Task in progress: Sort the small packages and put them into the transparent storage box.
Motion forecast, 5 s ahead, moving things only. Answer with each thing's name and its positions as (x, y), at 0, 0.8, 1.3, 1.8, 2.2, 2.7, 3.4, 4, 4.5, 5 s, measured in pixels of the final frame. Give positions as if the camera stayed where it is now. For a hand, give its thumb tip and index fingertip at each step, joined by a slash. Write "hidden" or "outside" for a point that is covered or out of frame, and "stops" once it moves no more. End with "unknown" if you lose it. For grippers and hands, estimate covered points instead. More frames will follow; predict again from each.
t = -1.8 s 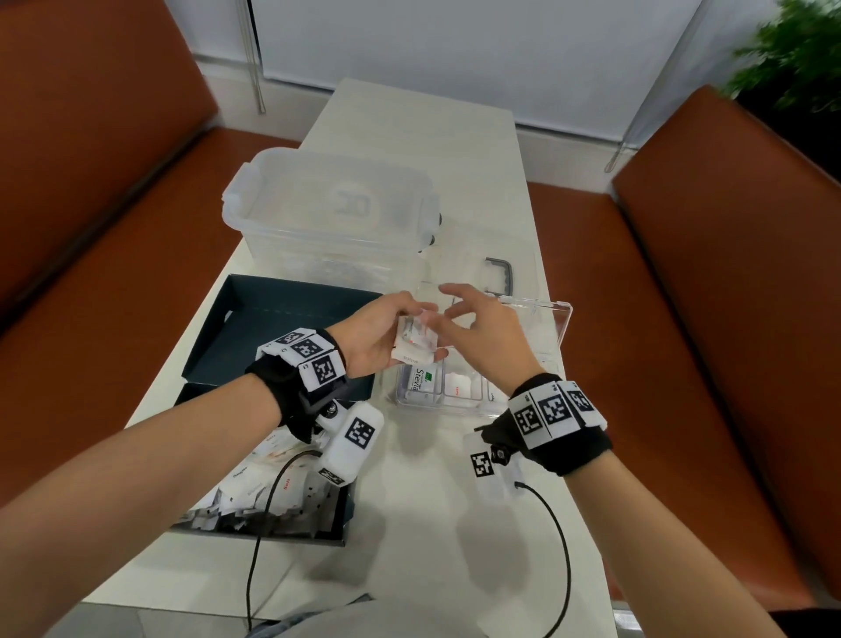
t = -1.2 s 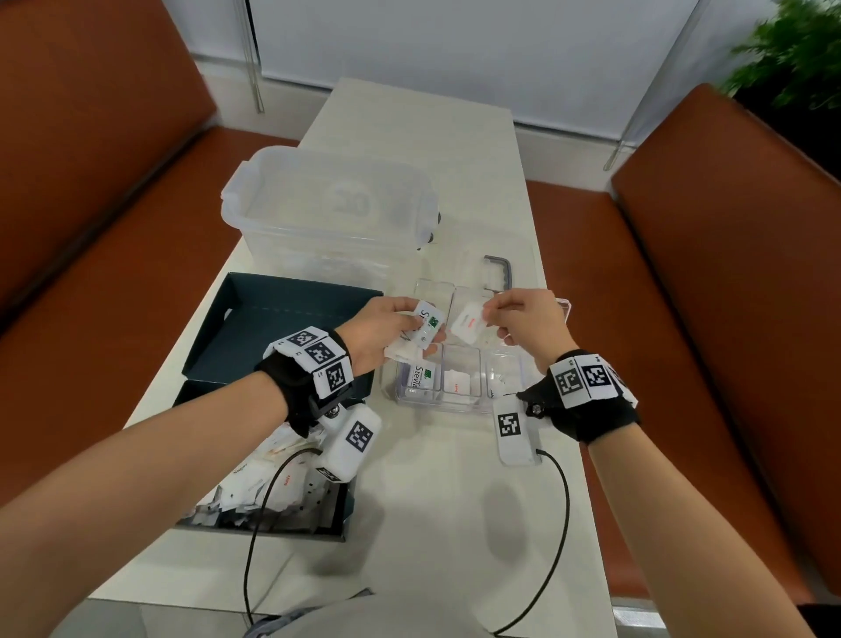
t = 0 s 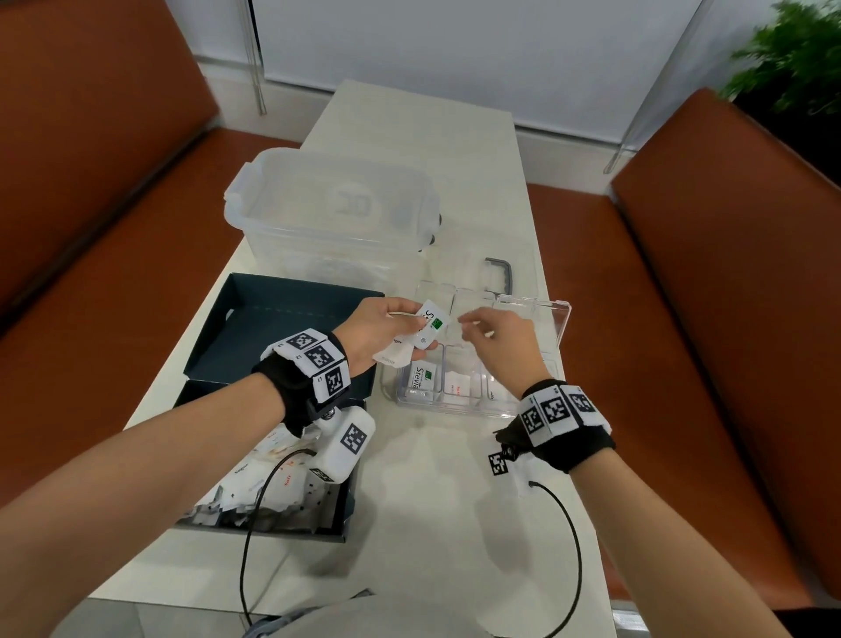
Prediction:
white and green Stevia sachet: (430, 324) (424, 371) stops
small white sachet: (394, 354) (381, 341) (402, 330) (463, 311) hidden hidden hidden hidden hidden hidden
left hand: (427, 325)/(430, 317) (388, 318)/(404, 304) (400, 322)/(404, 291) (480, 302)/(468, 293) (484, 326)/(490, 319) (457, 331)/(462, 325) (458, 339)/(466, 335) (416, 325)/(424, 323) (266, 418)/(273, 422) (269, 472)/(272, 427)
right hand: (467, 321)/(458, 319) (429, 347)/(422, 350) (416, 364)/(410, 354) (482, 295)/(478, 287) (528, 349)/(526, 345) (561, 338)/(555, 345) (535, 391)/(529, 384) (487, 339)/(483, 336) (289, 420)/(291, 422) (292, 467)/(279, 437)

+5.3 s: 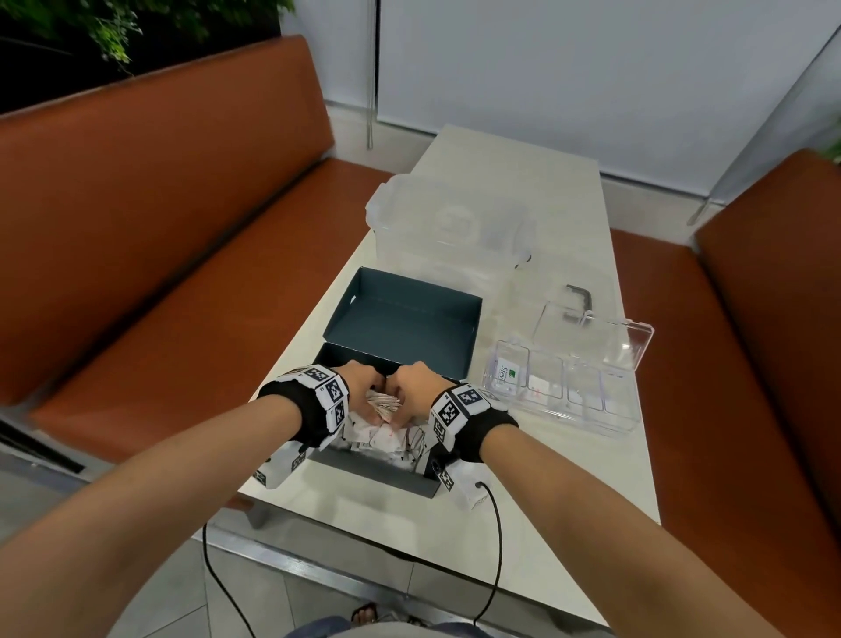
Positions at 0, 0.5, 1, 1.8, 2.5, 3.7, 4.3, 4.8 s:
bunch of white sachets: hidden hidden (404, 328) (355, 334) (343, 343) (521, 320) (525, 328) (509, 321)
left hand: (379, 422)/(379, 393) (374, 376)/(376, 379) (409, 307)/(419, 295) (359, 311)/(373, 316) (374, 324)/(372, 323) (533, 317)/(542, 308) (539, 329)/(537, 326) (533, 328)/(527, 323)
right hand: (395, 428)/(395, 405) (410, 401)/(410, 411) (433, 293)/(406, 313) (375, 351)/(383, 343) (408, 378)/(399, 385) (555, 310)/(558, 308) (557, 337)/(554, 331) (562, 341)/(559, 344)

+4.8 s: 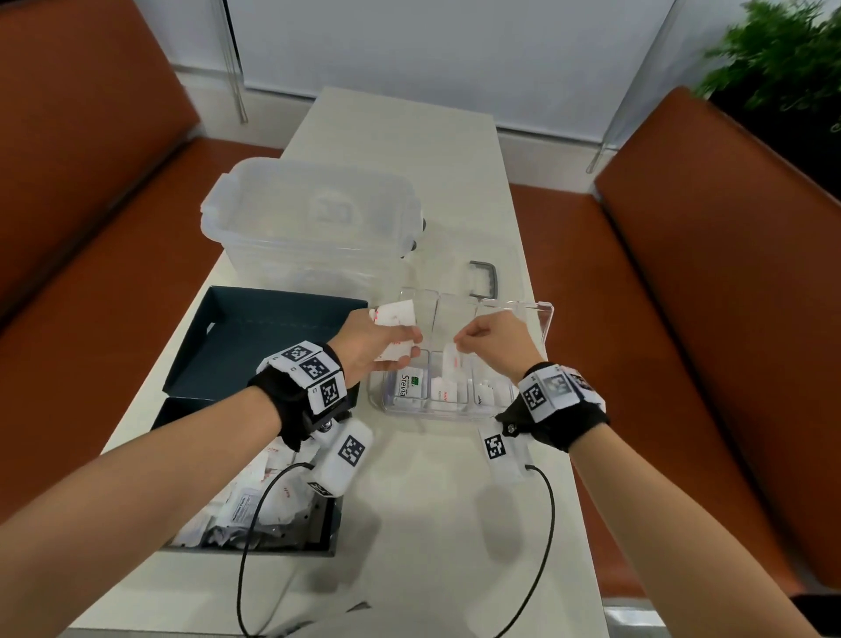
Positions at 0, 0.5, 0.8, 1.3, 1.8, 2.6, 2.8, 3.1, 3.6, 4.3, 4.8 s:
bunch of white sachets: (396, 329) (398, 330) (396, 330) (405, 332) (405, 321) (412, 328) (411, 326) (418, 330) (405, 325) stops
white sachet with red print: (452, 363) (442, 386) (441, 388) (444, 390) (444, 390) (444, 390) (444, 390) (444, 390) (444, 390) hidden hidden
white sachet with red print: hidden hidden hidden hidden (451, 339) (447, 342) (451, 342) (450, 344) (452, 353) (442, 386) (443, 386)
left hand: (422, 334)/(417, 327) (423, 335)/(418, 328) (421, 335)/(416, 330) (410, 323)/(420, 321) (419, 320)/(422, 315) (429, 338)/(429, 325) (433, 339)/(429, 320) (441, 343)/(441, 321) (430, 341)/(426, 326) stops
right hand: (460, 338)/(457, 342) (454, 376)/(445, 366) (434, 392)/(433, 368) (451, 317)/(443, 314) (442, 329)/(452, 325) (453, 332)/(455, 320) (459, 324)/(454, 315) (452, 323)/(451, 316) (464, 341)/(460, 337) (461, 371)/(453, 365) (447, 384)/(432, 370)

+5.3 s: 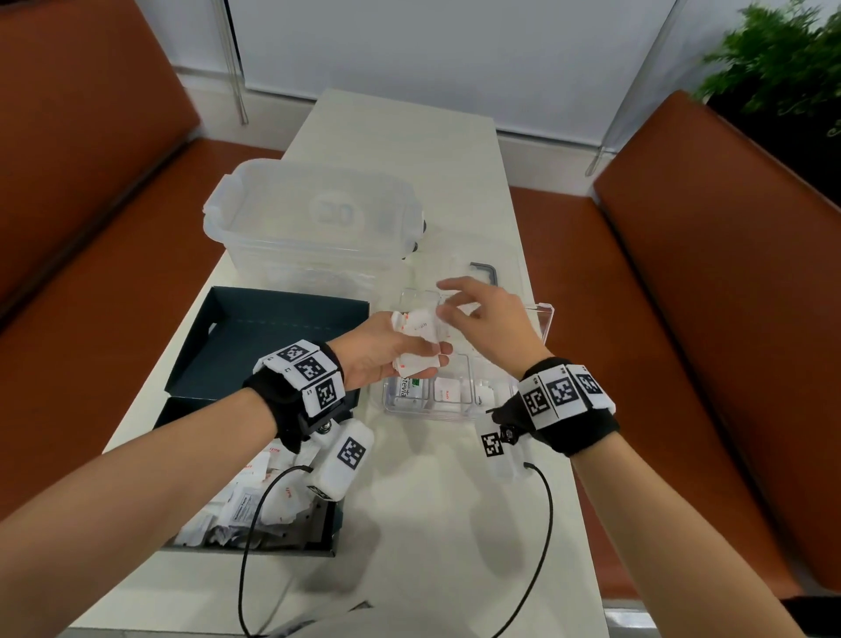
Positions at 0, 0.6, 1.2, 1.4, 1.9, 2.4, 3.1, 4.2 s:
bunch of white sachets: (415, 339) (404, 334) (409, 331) (402, 331) (400, 325) (399, 328) (399, 333) (404, 342)
white sachet with red print: hidden (446, 320) (443, 318) (439, 319) (439, 316) (438, 322) (454, 350) (450, 389)
left hand: (443, 351)/(445, 335) (426, 332)/(424, 318) (439, 327)/(439, 319) (433, 330)/(428, 321) (435, 328)/(424, 312) (434, 327)/(427, 318) (425, 345)/(426, 335) (419, 316)/(424, 323)
right hand: (441, 304)/(436, 288) (463, 315)/(459, 317) (460, 320)/(454, 323) (463, 320)/(457, 319) (461, 323)/(462, 324) (450, 322)/(453, 320) (456, 337)/(452, 328) (461, 331)/(442, 332)

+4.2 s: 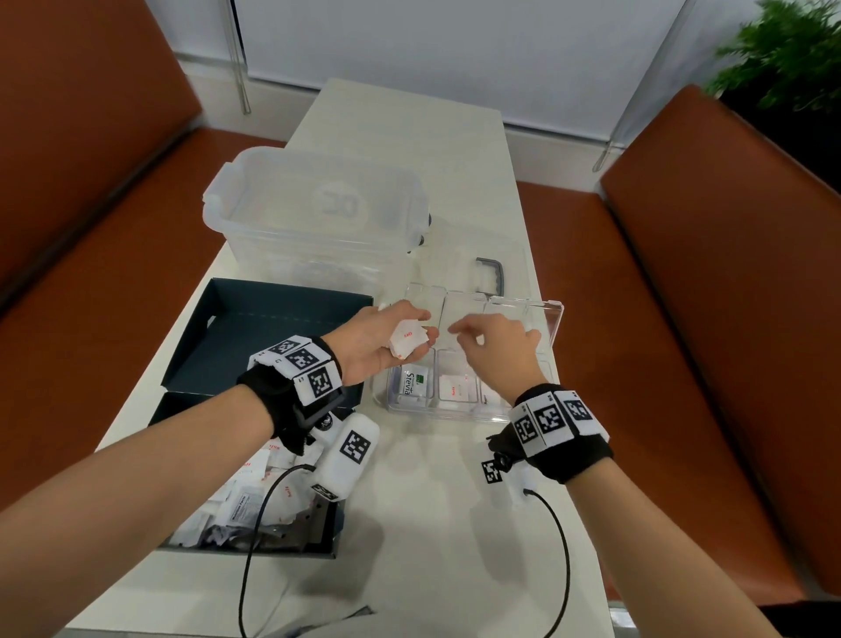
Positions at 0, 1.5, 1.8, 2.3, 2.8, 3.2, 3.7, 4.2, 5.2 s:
bunch of white sachets: (409, 338) (409, 322) (409, 320) (410, 325) (414, 329) (420, 322) (421, 321) (422, 325) (405, 327)
white sachet with red print: hidden (457, 328) (462, 367) (456, 385) (457, 386) (457, 386) (457, 386) (457, 386) hidden
white sachet with red print: hidden hidden hidden hidden hidden hidden (453, 316) (450, 321) (455, 385)
left hand: (425, 312)/(430, 319) (430, 320)/(440, 311) (422, 319)/(432, 309) (425, 325)/(435, 313) (419, 316)/(435, 315) (433, 321)/(442, 313) (433, 314)/(437, 311) (441, 319)/(447, 315) (428, 326)/(432, 328)
right hand: (468, 328)/(448, 328) (464, 321)/(470, 322) (464, 360)/(466, 351) (452, 372)/(441, 359) (457, 353)/(444, 351) (440, 319)/(448, 299) (467, 316)/(470, 312) (457, 326)/(461, 329) (473, 332)/(469, 333)

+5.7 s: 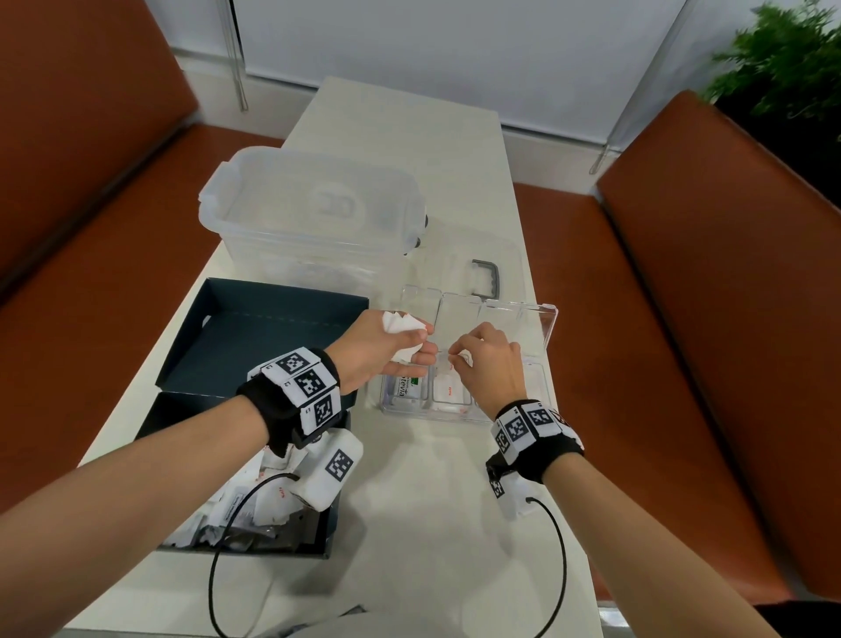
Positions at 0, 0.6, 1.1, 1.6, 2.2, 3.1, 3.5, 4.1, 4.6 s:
bunch of white sachets: (403, 334) (403, 338) (408, 331) (406, 313) (412, 318) (399, 331) (398, 329) (409, 334) (447, 331)
white sachet with red print: hidden hidden (450, 321) (457, 311) (449, 310) (456, 360) (452, 367) (453, 388) (453, 388)
left hand: (427, 333)/(432, 334) (423, 306)/(431, 330) (418, 334)/(440, 321) (427, 317)/(429, 303) (440, 318)/(444, 303) (420, 327)/(425, 323) (421, 326)/(424, 322) (414, 307)/(438, 318) (464, 347)/(467, 338)
right hand: (454, 352)/(455, 351) (460, 343)/(458, 340) (448, 319)/(449, 317) (463, 313)/(464, 307) (449, 304)/(460, 294) (458, 354)/(452, 345) (453, 355)/(442, 348) (439, 319)/(441, 293) (462, 324)/(462, 313)

